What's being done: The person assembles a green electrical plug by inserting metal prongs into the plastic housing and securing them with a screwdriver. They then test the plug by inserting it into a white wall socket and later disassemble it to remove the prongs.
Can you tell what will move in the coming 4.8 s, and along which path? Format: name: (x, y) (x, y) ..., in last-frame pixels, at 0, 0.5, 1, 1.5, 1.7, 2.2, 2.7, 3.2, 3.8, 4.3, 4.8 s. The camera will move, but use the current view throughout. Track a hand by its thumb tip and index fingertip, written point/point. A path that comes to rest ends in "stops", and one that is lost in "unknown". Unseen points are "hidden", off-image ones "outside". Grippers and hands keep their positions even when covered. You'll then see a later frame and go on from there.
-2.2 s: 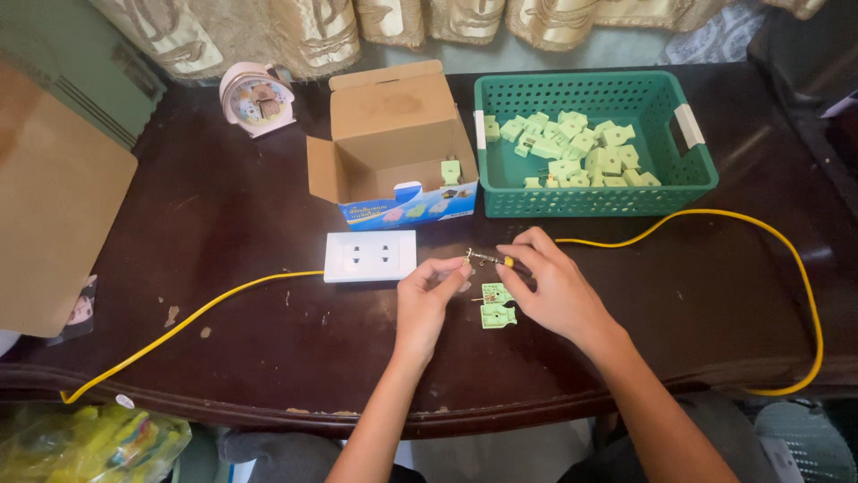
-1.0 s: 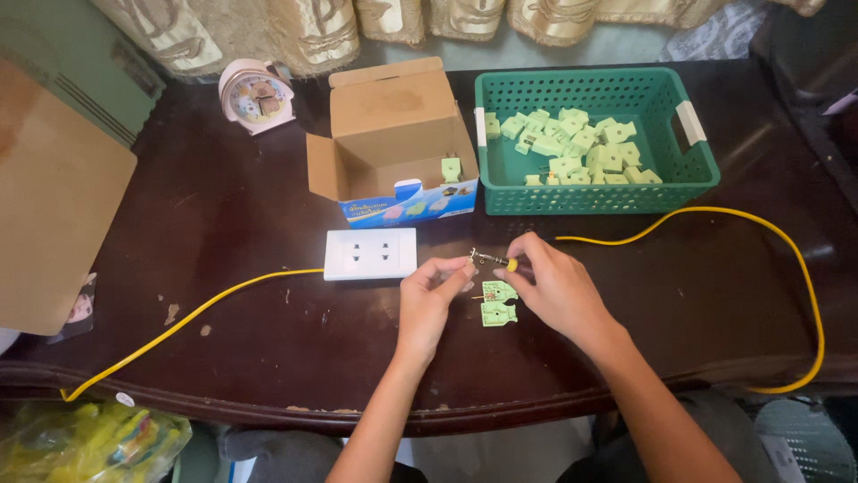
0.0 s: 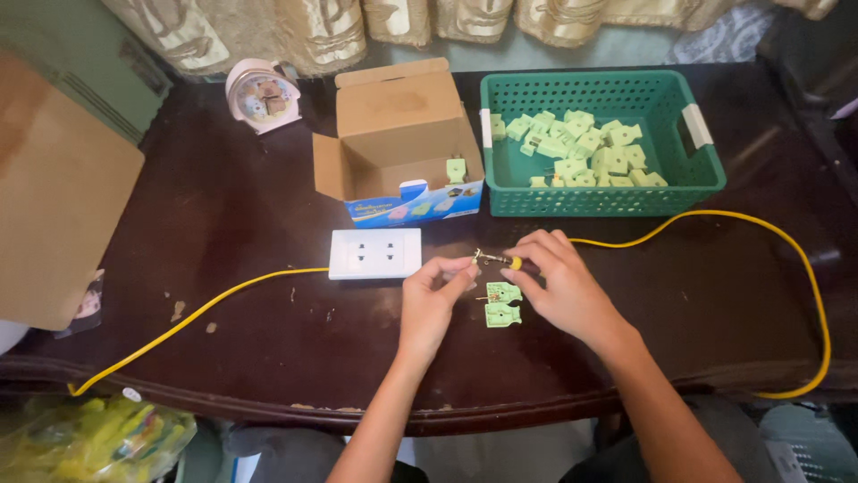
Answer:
brass plug prong: (476, 258) (481, 260) (480, 259) (481, 260) (483, 261) (484, 259) (466, 273) hidden hidden (469, 284) (469, 284)
brass plug prong: (485, 298) (485, 298) (485, 298) (485, 298) (485, 298) (485, 298) (485, 298) (488, 298) (486, 275) (466, 256) (468, 256)
left hand: (473, 272)/(470, 262) (478, 277)/(475, 266) (477, 275)/(474, 264) (478, 276)/(475, 265) (480, 276)/(477, 266) (480, 275)/(476, 263) (455, 282)/(450, 283) (476, 298)/(469, 297) (473, 283)/(470, 290) (459, 264)/(457, 257) (466, 269)/(462, 257)

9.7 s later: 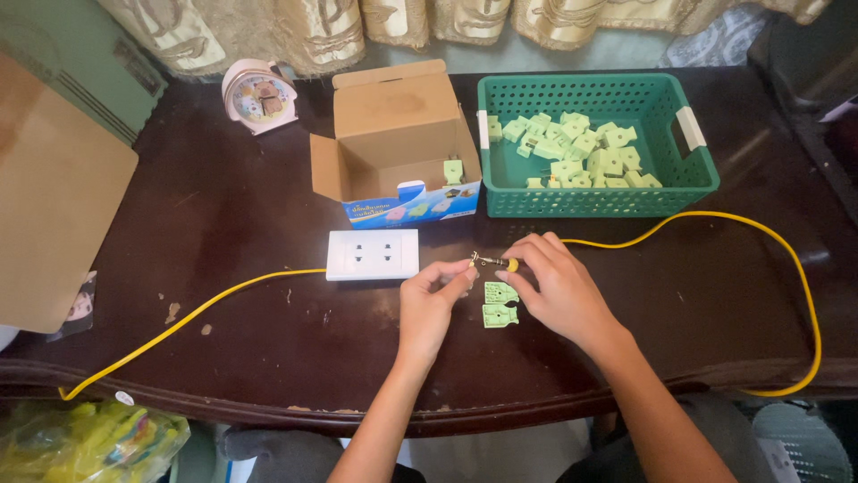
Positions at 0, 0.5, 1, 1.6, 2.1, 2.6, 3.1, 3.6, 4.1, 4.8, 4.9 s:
yellow and maroon screwdriver: (513, 264) (515, 268) (514, 264) (515, 265) (518, 270) (517, 265) (514, 265) (516, 270) (519, 268) (526, 258) (549, 241)
right hand: (505, 278)/(504, 264) (509, 283)/(514, 266) (506, 278)/(502, 258) (509, 279)/(507, 265) (513, 285)/(518, 268) (509, 276)/(503, 257) (510, 278)/(504, 258) (510, 284)/(512, 267) (510, 286)/(514, 259) (520, 272)/(520, 257) (544, 255)/(542, 241)

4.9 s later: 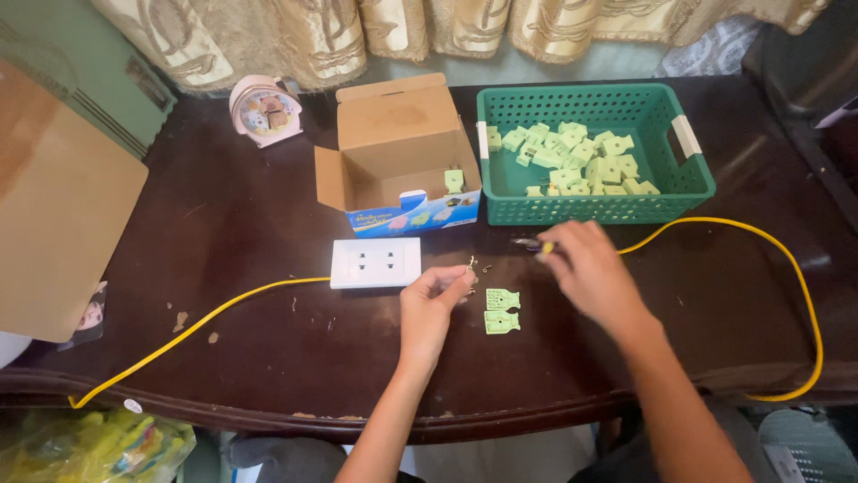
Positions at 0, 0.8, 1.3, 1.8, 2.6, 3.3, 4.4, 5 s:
yellow and maroon screwdriver: (547, 247) (577, 231) stops
brass plug prong: hidden (468, 291) (468, 291) (468, 291) (466, 293) (467, 269) (480, 281) (488, 293)
brass plug prong: (471, 264) (474, 269) (472, 269) (472, 271) (476, 277) (478, 284) (482, 293) (487, 302)
yellow electrical cable: (794, 260) (791, 256) (745, 278) (744, 277) (743, 273) (741, 273) (739, 272) (751, 269)
left hand: (470, 281)/(465, 272) (473, 279)/(466, 271) (467, 283)/(461, 264) (464, 281)/(458, 264) (461, 297)/(450, 299) (456, 274)/(457, 278) (464, 282)/(472, 283) (472, 295)/(475, 302)
right hand: (544, 261)/(542, 247) (561, 260)/(567, 250) (502, 277)/(499, 278) (504, 275)/(505, 270) (509, 276)/(503, 273) (508, 277)/(502, 281) (510, 292)/(510, 294) (517, 299)/(520, 303)

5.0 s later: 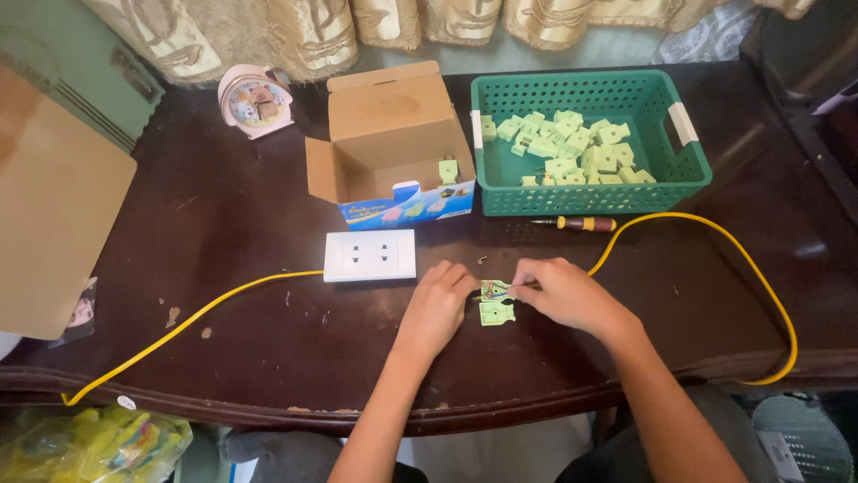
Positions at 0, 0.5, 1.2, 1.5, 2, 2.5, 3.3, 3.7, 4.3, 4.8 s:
green plug housing half: (496, 314) (496, 314) (496, 314) (498, 314) (498, 320) (496, 322) (493, 288) stops
left hand: (468, 289)/(470, 296) (468, 292)/(473, 298) (466, 298)/(471, 304) (491, 332)/(486, 317) (486, 326)/(488, 320) (487, 338)/(487, 318) (489, 303)/(492, 284) stops

